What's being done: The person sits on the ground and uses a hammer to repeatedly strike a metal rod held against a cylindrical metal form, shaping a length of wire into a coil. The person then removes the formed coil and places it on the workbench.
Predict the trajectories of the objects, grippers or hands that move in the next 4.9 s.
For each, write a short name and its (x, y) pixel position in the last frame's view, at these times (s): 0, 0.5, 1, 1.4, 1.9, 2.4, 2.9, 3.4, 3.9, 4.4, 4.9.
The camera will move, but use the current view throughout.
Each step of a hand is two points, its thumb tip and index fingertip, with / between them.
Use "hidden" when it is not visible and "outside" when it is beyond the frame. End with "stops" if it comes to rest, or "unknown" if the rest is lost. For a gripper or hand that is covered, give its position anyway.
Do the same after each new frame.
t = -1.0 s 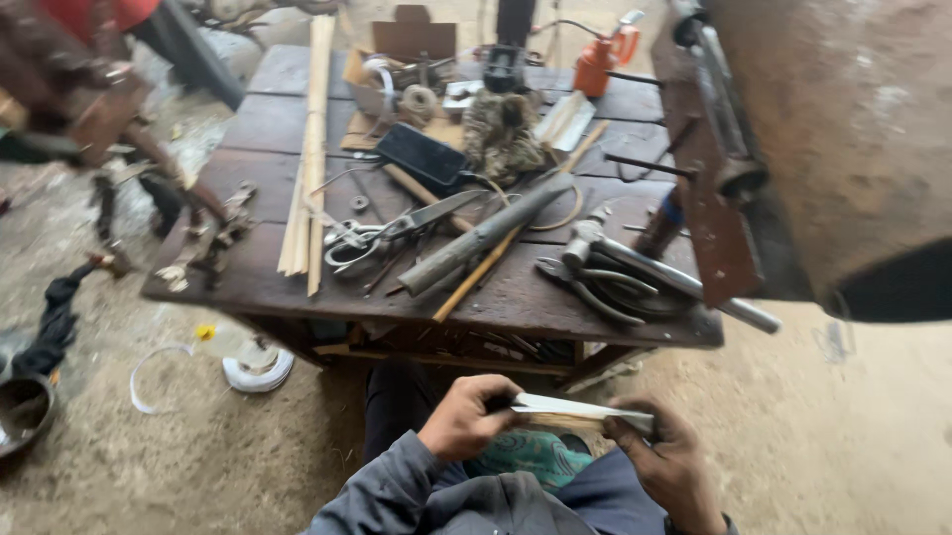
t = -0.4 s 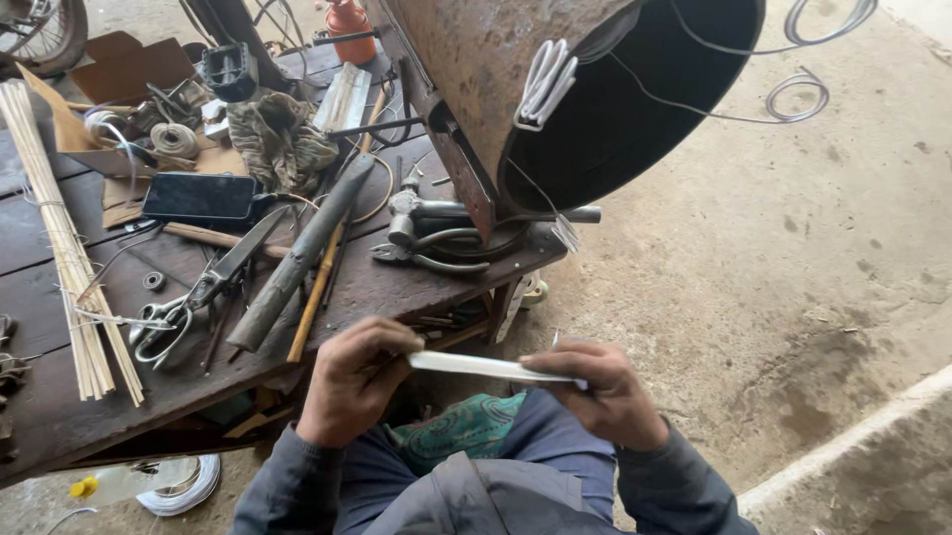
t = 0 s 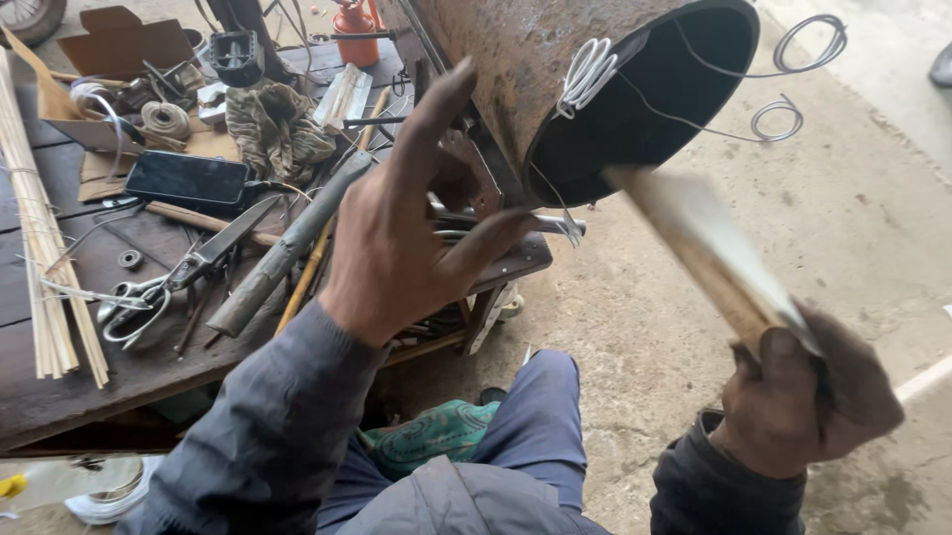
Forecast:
folded white and tan insulation strip: (714, 265) (644, 146) (604, 125) (581, 124) (556, 121) hidden hidden hidden hidden hidden hidden
left hand: (524, 220)/(452, 76) (494, 165)/(458, 16) (492, 173)/(427, 55) (488, 166)/(411, 83) (489, 170)/(417, 75) (493, 168)/(414, 74) (491, 178)/(415, 84) (488, 177)/(411, 80) (480, 184)/(399, 86) (483, 185)/(400, 98) (474, 184)/(399, 102)
right hand: (786, 340)/(798, 321) (702, 213)/(711, 177) (656, 183)/(654, 141) (634, 167)/(629, 123) (599, 155)/(591, 128) (514, 134)/(515, 118) (522, 125)/(540, 124) (519, 123)/(524, 112) (506, 96)/(516, 79) (525, 93)/(528, 82) (544, 83)/(543, 72)

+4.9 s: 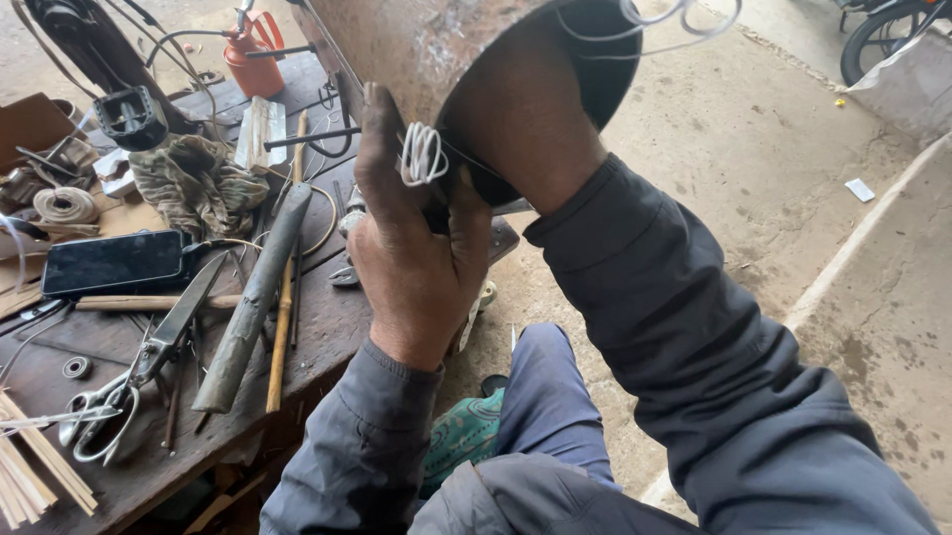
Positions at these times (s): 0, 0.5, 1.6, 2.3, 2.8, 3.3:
left hand: (454, 177)/(363, 113) (456, 176)/(357, 107) (436, 163)/(363, 59) (433, 163)/(355, 55) (418, 176)/(360, 75) (408, 134)/(415, 103)
right hand: (480, 63)/(477, 52) (470, 61)/(465, 51) (460, 91)/(475, 99) (470, 106)/(461, 86) (561, 243)/(564, 224) (498, 359)/(486, 338)

